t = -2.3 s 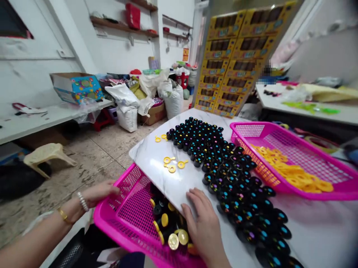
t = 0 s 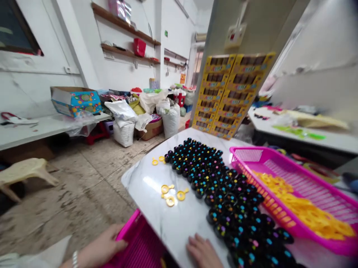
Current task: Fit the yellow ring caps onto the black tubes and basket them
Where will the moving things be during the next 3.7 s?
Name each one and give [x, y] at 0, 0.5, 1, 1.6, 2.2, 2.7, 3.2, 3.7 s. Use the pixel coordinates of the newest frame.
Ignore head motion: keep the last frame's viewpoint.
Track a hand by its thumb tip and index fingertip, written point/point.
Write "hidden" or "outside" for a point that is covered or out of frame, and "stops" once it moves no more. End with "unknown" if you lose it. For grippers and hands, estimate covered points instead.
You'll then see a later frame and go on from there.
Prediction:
pink plastic basket: [143, 249] [136, 257] [139, 242] [131, 252] stops
yellow ring cap: [171, 201] [171, 201] [171, 201] [171, 201] [165, 217] [169, 227] [180, 224] [165, 239]
black tube: hidden hidden hidden hidden [167, 156] [157, 206] stops
left hand: [126, 246]/[136, 240] [128, 232]/[138, 222] [127, 228]/[138, 216] [115, 204]/[119, 186] [168, 161]/[166, 156] [155, 211]/[161, 198] [157, 218]/[160, 206] [158, 217]/[160, 207]

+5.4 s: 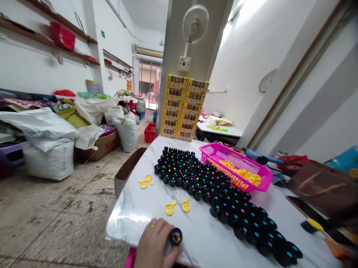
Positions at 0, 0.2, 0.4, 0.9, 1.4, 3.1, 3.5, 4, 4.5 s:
yellow ring cap: hidden outside [199, 246] [178, 231] [178, 232] [177, 232] [177, 265] hidden hidden
yellow ring cap: [144, 185] [144, 185] [144, 185] [144, 185] [144, 185] [144, 185] [144, 185] [144, 185] [178, 224]
black tube: [176, 237] [176, 232] [177, 234] [175, 235] [175, 236] [176, 239] [170, 267] hidden hidden
left hand: [175, 243]/[176, 232] [177, 242]/[176, 233] [180, 242]/[177, 230] [180, 243]/[176, 230] [179, 242]/[176, 232] [180, 242]/[177, 227] outside [136, 231]/[141, 221] [175, 215]/[178, 237]

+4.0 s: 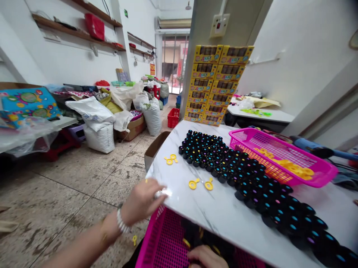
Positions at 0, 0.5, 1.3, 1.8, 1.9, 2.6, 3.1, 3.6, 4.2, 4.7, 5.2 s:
yellow ring cap: [169, 162] [201, 198] [205, 201] [200, 204] [194, 201] [197, 200] [195, 202] [195, 199] [195, 200] [196, 202] hidden
black tube: [181, 150] [181, 150] [179, 149] [193, 201] [190, 201] [192, 202] [193, 205] [192, 202] [192, 203] [193, 204] hidden
left hand: [165, 194]/[168, 188] [199, 189]/[200, 208] [181, 153]/[180, 148] [196, 207]/[193, 198] [196, 206]/[193, 199] [196, 207]/[192, 201] [195, 192]/[198, 210] [201, 205]/[199, 196] [198, 208]/[197, 201] [197, 210]/[194, 200] [182, 161]/[180, 155]

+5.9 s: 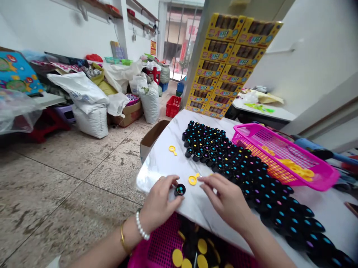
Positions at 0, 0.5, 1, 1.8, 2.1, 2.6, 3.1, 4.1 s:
yellow ring cap: [192, 180] [183, 218] [189, 196] [190, 199] [189, 196] [188, 196] [190, 193] hidden
black tube: [180, 190] [183, 195] [183, 198] [187, 202] [184, 199] [184, 199] [188, 199] hidden
left hand: [177, 191]/[178, 178] [183, 200]/[184, 191] [187, 203]/[188, 195] [190, 191]/[188, 194] [193, 205]/[190, 195] [192, 202]/[186, 199] [195, 205]/[184, 198] [174, 155]/[175, 158]
right hand: [203, 186]/[197, 182] [191, 225]/[183, 211] [190, 196]/[185, 190] [190, 193]/[193, 190] [198, 194]/[197, 190] [186, 196]/[193, 193] [185, 196]/[191, 197] unknown

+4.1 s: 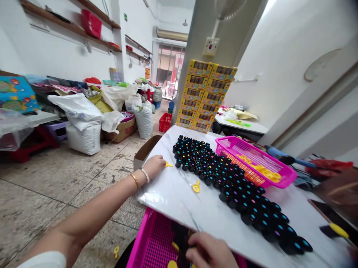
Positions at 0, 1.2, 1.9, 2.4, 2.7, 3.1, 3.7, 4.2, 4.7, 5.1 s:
yellow ring cap: [166, 164] [195, 199] [184, 200] [185, 199] [185, 198] [185, 198] [186, 201] [187, 201] hidden hidden
yellow ring cap: [196, 188] [196, 188] [196, 188] [196, 188] [196, 188] [196, 188] [196, 188] [196, 188] [196, 188] [196, 197]
black tube: [178, 164] [181, 163] [180, 201] [180, 201] [182, 200] [181, 201] [183, 204] [183, 204] hidden hidden
black tube: [185, 167] [185, 167] [185, 167] [185, 167] [185, 167] [185, 167] [185, 167] [185, 167] [185, 167] [185, 178]
left hand: [166, 165]/[167, 168] [183, 167]/[181, 162] [187, 207]/[186, 198] [186, 207]/[185, 200] [186, 198]/[186, 200] [188, 205]/[186, 196] [188, 207]/[186, 204] [187, 209]/[185, 205] [188, 178]/[182, 170] [188, 182]/[186, 176]

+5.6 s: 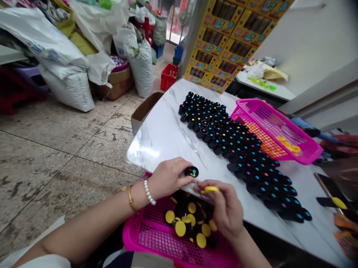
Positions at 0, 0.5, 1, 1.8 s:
yellow ring cap: [210, 190] [195, 173] stops
left hand: [196, 179]/[194, 168] [195, 178]/[194, 170] [197, 167]/[191, 174] [196, 181]/[198, 174]
right hand: [214, 189]/[209, 186] [198, 170]/[195, 166] [195, 168]/[197, 170] [195, 170]/[196, 167]

